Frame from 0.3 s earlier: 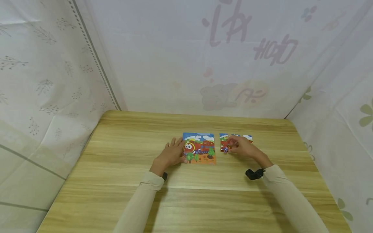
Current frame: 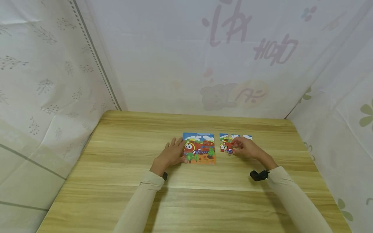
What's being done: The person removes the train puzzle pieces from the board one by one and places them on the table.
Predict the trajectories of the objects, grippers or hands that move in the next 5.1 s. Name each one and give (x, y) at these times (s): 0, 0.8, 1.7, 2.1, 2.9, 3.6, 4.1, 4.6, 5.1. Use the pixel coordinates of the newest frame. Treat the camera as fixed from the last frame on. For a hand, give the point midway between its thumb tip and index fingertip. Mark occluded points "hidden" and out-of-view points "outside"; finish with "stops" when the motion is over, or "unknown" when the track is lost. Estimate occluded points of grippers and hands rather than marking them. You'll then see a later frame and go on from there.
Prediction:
red and purple train body puzzle piece: (230, 148) (238, 150) stops
right hand: (228, 149) (237, 151) (237, 151) (235, 148) (215, 147) (205, 149) stops

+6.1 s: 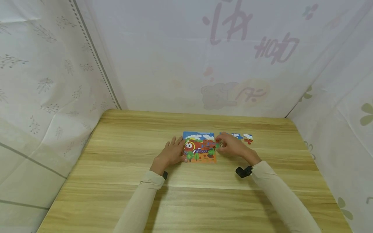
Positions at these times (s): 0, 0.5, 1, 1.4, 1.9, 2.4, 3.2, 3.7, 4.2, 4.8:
red train rear puzzle piece with green edge: (214, 146) (225, 145) (236, 146) (244, 147) (250, 148) stops
right hand: (212, 146) (224, 145) (236, 148) (243, 149) (251, 151) (251, 151) (248, 151) (232, 149) (216, 148) (198, 151)

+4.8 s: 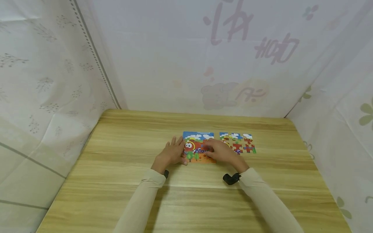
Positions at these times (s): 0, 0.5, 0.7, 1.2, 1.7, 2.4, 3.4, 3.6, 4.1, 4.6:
corner puzzle piece with green tree: (190, 156) (190, 156) (190, 156) (189, 156) (190, 156) (194, 154) (222, 156) (225, 158) stops
right hand: (198, 151) (188, 155) (188, 156) (188, 155) (187, 153) (193, 150) (220, 155) (223, 157) stops

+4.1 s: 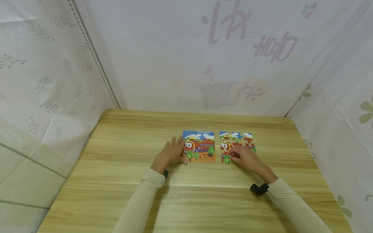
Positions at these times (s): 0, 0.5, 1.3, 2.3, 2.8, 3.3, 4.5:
right hand: (225, 159) (225, 158) (219, 155) (197, 156) (195, 156) (195, 156) (199, 154)

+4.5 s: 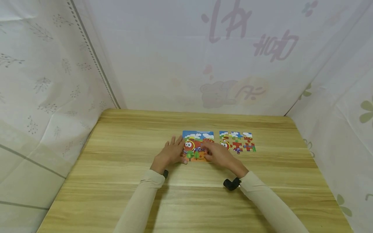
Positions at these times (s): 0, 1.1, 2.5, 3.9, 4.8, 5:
orange edge puzzle piece with small green tree: (200, 155) (222, 156) (240, 159) (240, 159) hidden hidden
right hand: (198, 153) (221, 154) (241, 159) (242, 159) (222, 153) (217, 154)

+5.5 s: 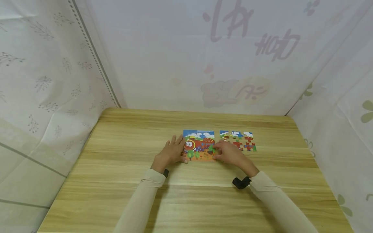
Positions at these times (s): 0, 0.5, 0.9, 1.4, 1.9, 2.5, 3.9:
orange corner puzzle piece with dark rock: (210, 153) (211, 153) (212, 153) (216, 152) (226, 152) (240, 155) hidden
right hand: (208, 154) (206, 155) (206, 155) (212, 153) (222, 154) (236, 156) unknown

